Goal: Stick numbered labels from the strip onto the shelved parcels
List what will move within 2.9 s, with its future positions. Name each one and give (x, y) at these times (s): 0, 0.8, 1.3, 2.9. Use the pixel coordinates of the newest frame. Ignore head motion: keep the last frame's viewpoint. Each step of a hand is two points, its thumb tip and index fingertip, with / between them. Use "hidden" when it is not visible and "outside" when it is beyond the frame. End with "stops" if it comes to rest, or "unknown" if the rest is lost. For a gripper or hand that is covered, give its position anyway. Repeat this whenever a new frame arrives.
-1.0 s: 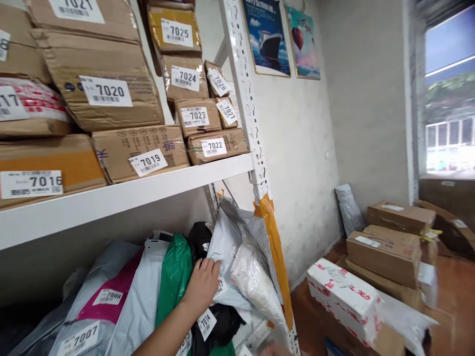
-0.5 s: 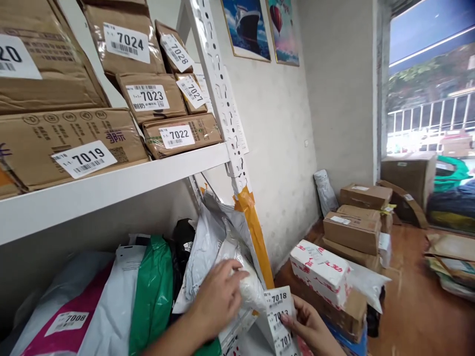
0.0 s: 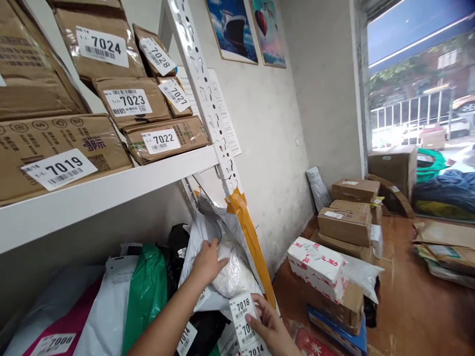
strip of numbered labels: (246, 324) (246, 323) (245, 323) (223, 341)
left hand: (224, 258)/(219, 242) (202, 298)/(220, 276) (204, 302)/(220, 279) (221, 270)/(223, 272)

